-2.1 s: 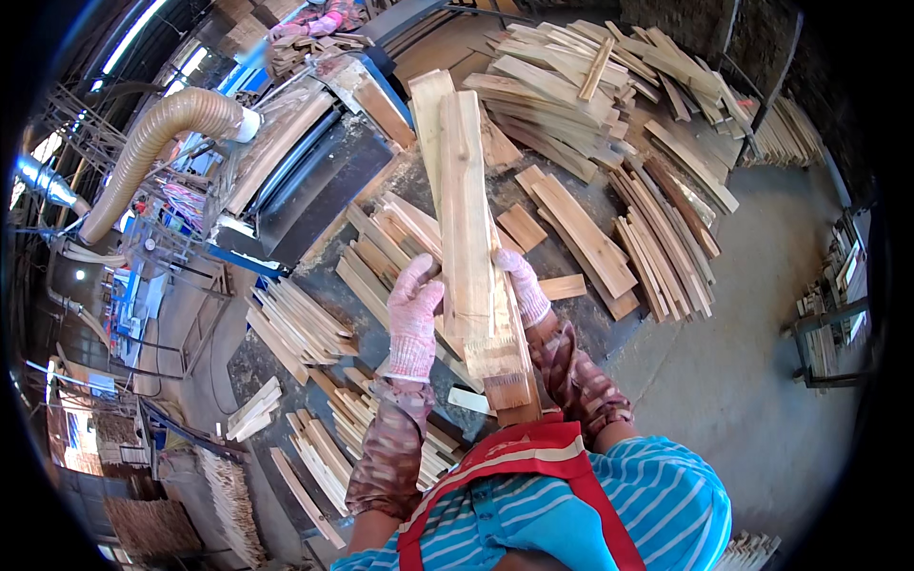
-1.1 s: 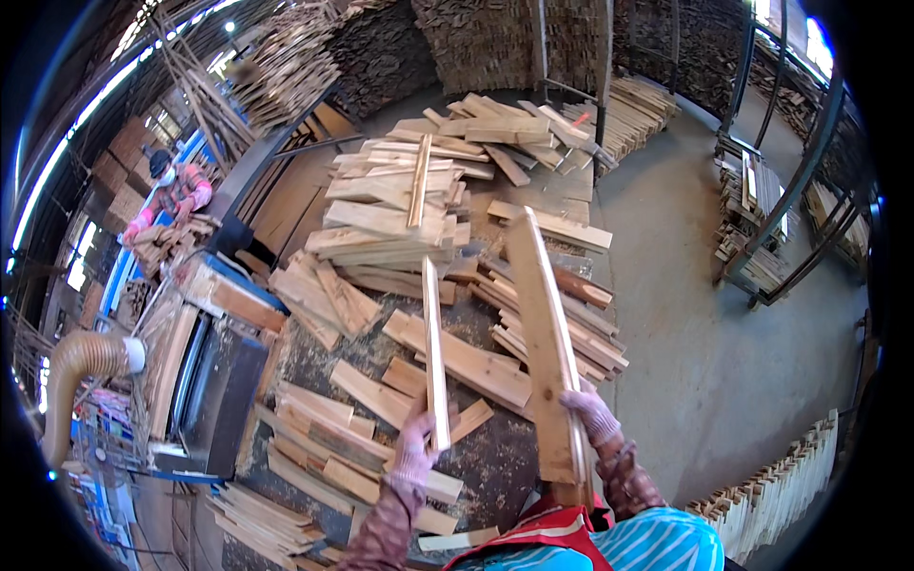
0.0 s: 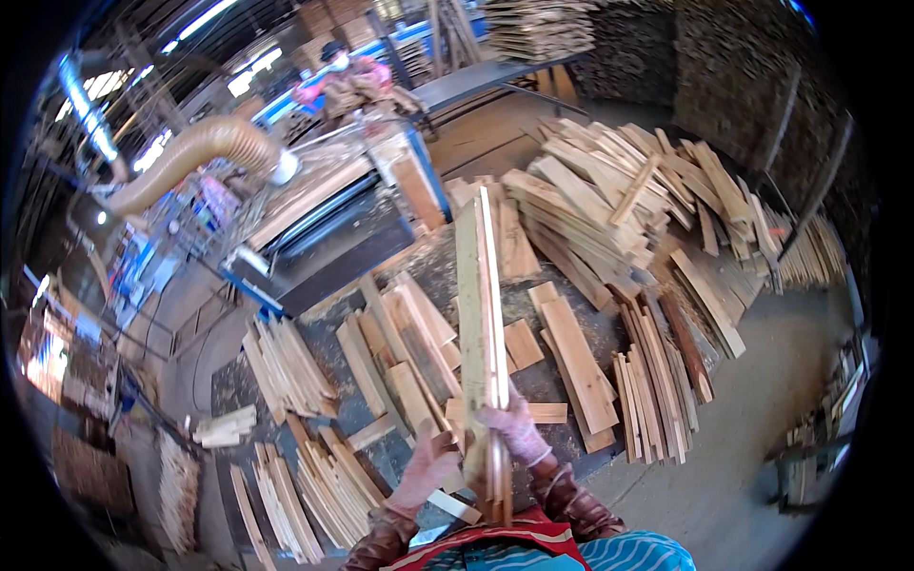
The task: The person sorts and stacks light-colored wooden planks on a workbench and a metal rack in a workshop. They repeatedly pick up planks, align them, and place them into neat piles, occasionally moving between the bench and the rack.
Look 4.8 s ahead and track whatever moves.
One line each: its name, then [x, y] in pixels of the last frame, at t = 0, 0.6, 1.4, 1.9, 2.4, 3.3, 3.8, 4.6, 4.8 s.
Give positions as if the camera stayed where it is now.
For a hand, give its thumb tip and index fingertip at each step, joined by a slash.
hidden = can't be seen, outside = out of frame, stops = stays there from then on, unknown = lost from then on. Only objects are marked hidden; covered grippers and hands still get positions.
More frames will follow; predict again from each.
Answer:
small bunch of long wooden planks: [483, 350] [322, 423] [257, 378] [279, 373] [272, 371] stops
left hand: [452, 454]/[429, 421] [362, 477]/[341, 447] [259, 395]/[263, 390] [285, 392]/[280, 392] [276, 388]/[277, 386] [281, 370]/[263, 373] [277, 374]/[263, 371] [280, 374]/[267, 369] [281, 383]/[268, 381]
right hand: [481, 413]/[490, 377] [326, 437]/[340, 414] [308, 411]/[319, 405] [327, 386]/[345, 370] [324, 392]/[342, 369] [328, 391]/[344, 375] [327, 392]/[344, 377] [325, 364]/[330, 352] [320, 358]/[322, 348]

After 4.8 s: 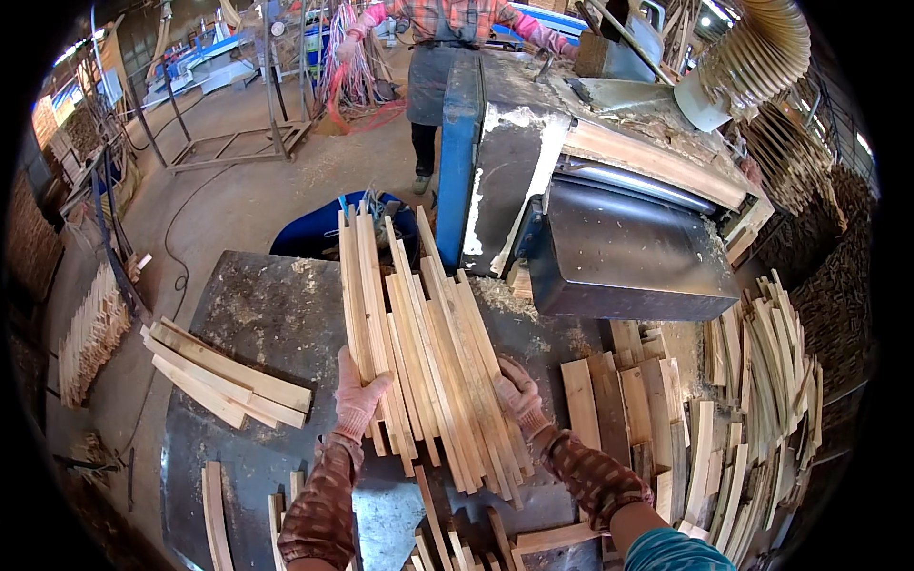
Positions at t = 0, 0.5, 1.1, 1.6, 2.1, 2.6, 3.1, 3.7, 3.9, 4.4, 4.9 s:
small bunch of long wooden planks: [366, 328] [363, 325] [359, 398] hidden hidden hidden hidden hidden hidden hidden hidden
large bundle of light wooden planks: [431, 360] [428, 358] [429, 449] [501, 550] hidden hidden hidden hidden hidden hidden hidden
left hand: [392, 376]/[353, 347] [374, 360]/[360, 345] [366, 448]/[368, 425] [376, 549]/[378, 516] outside/[709, 547] unknown
right hand: [499, 379]/[500, 359] [492, 369]/[474, 365] [500, 468]/[493, 435] outside/[578, 527] unknown

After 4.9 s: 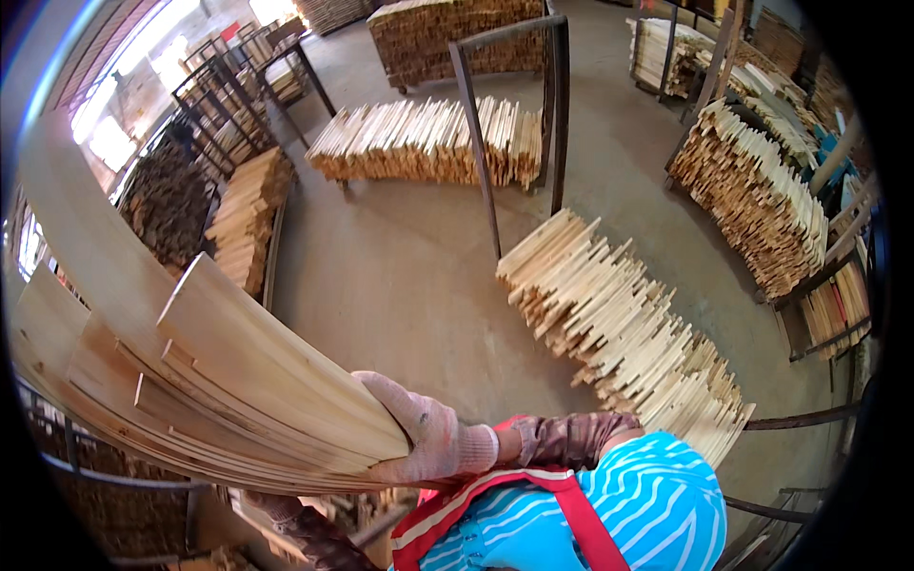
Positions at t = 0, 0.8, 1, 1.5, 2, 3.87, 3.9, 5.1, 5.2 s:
large bundle of light wooden planks: [221, 383] [334, 98] [367, 76] [410, 63] [445, 104] [458, 118] stops
left hand: [243, 479]/[244, 454] [296, 161]/[312, 164] [325, 126]/[338, 133] [380, 81]/[391, 95] [429, 122]/[432, 136] [442, 131]/[431, 126] [442, 131]/[431, 127] [440, 131]/[435, 132] [437, 130]/[437, 130]
right hand: [377, 470]/[358, 376] [373, 123]/[391, 106] [392, 95]/[413, 87] [424, 74]/[449, 73] [465, 102]/[478, 102] [463, 127]/[475, 129] [463, 124]/[476, 123] [447, 126]/[464, 129] [445, 123]/[460, 123]

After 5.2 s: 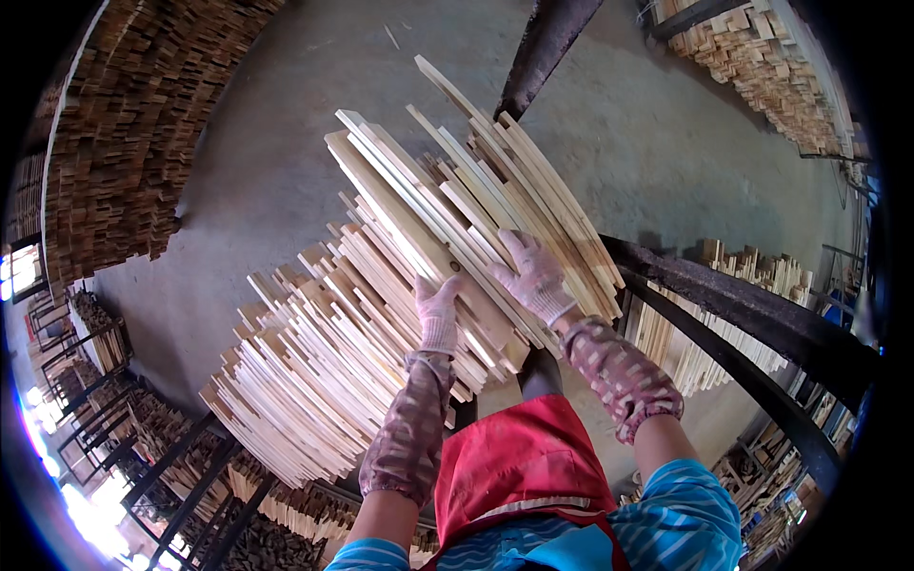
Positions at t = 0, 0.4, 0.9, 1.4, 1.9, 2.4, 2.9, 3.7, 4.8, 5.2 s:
large bundle of light wooden planks: [478, 226] [493, 222] [480, 222] [503, 222] [512, 190] [517, 193] [502, 195] [507, 179] [504, 196] [514, 193]
pale wooden plank with a dark knot: [421, 250] [380, 252] hidden hidden hidden hidden hidden hidden hidden hidden
left hand: [459, 277]/[439, 264] [429, 307]/[412, 282] [467, 263]/[422, 265] [503, 277]/[470, 262] [553, 265]/[516, 242] [541, 258]/[512, 235] [533, 265]/[506, 241] [534, 274]/[505, 245] [544, 272]/[510, 245] [540, 251]/[516, 239]
right hand: [490, 271]/[506, 236] [438, 346]/[441, 273] [534, 285]/[536, 233] [537, 287]/[541, 241] [573, 209]/[589, 203] [529, 141]/[519, 157] [516, 147]/[507, 142] [514, 145]/[503, 137] [503, 133]/[507, 138] [574, 132]/[569, 136]

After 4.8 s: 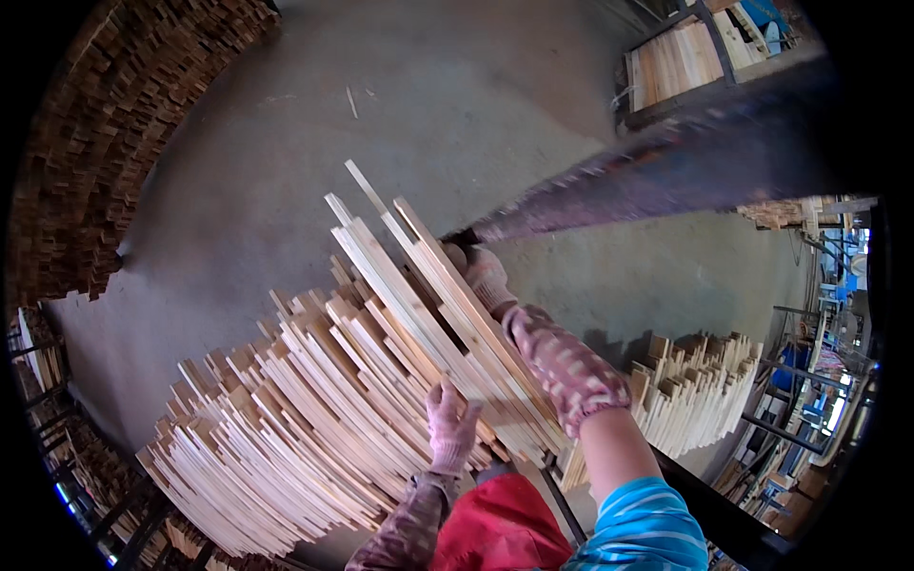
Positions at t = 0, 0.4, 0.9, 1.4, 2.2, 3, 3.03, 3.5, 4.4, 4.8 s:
large bundle of light wooden planks: [443, 325] [454, 324] [468, 330] [453, 327] [474, 321] [451, 304] [455, 304] [460, 318] [466, 323] [458, 341]
pale wooden plank with a dark knot: hidden hidden hidden hidden [461, 338] [439, 344] [440, 343] [444, 346] [444, 361] [430, 381]
left hand: [480, 405]/[446, 374] [477, 385]/[453, 368] [467, 386]/[448, 358] [477, 392]/[442, 366] [458, 373]/[462, 361] [439, 369]/[449, 361] [440, 370]/[451, 364] [435, 367]/[450, 358] [461, 367]/[478, 369] [452, 379]/[465, 379]
right hand: [449, 251]/[454, 251] [529, 261]/[523, 260] [502, 402]/[549, 370] [522, 359]/[531, 341] [512, 406]/[511, 394] [503, 352]/[522, 354] [505, 354]/[522, 358] [497, 309]/[502, 302] [514, 327]/[523, 315] [511, 384]/[538, 350]

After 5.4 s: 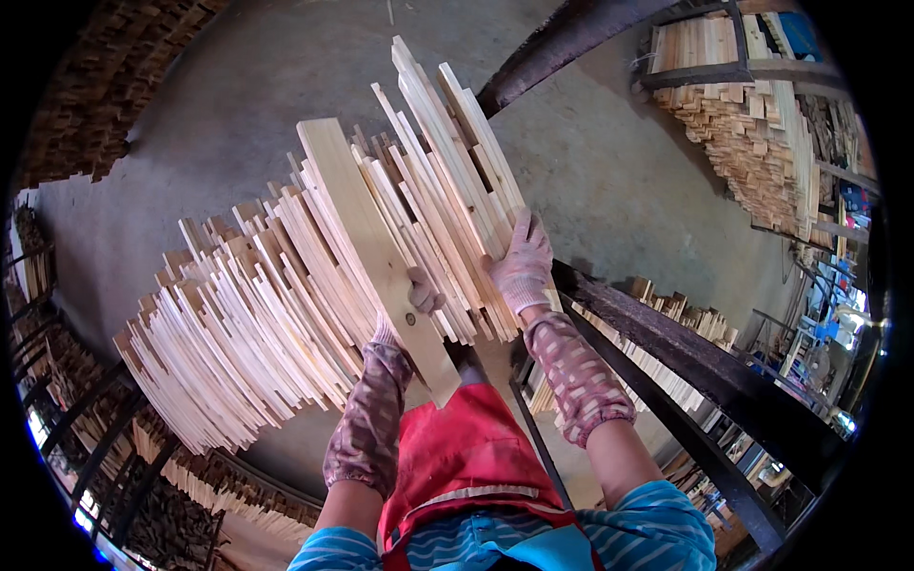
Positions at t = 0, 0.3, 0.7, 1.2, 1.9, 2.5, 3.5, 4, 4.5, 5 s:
large bundle of light wooden planks: [460, 178] [457, 180] [444, 199] [460, 172] [470, 196] [461, 233] [461, 233] [461, 233] hidden hidden
pale wooden plank with a dark knot: [377, 260] [374, 285] [383, 290] [380, 288] [365, 299] [385, 387] [541, 464] [542, 334] hidden hidden
left hand: [400, 273]/[420, 277] [392, 301]/[407, 303] [395, 304]/[412, 309] [387, 303]/[407, 308] [381, 307]/[400, 306] [406, 389]/[435, 394] [520, 462]/[516, 459] [552, 350]/[546, 343] [551, 376]/[547, 373] [627, 436]/[622, 430]
right hand: [488, 258]/[529, 207] [492, 276]/[527, 222] [464, 293]/[488, 236] [484, 255]/[523, 206] [478, 279]/[523, 231] [397, 492]/[448, 439] [517, 521]/[524, 506] [550, 504]/[541, 501] [560, 490]/[553, 485] [617, 485]/[611, 481]

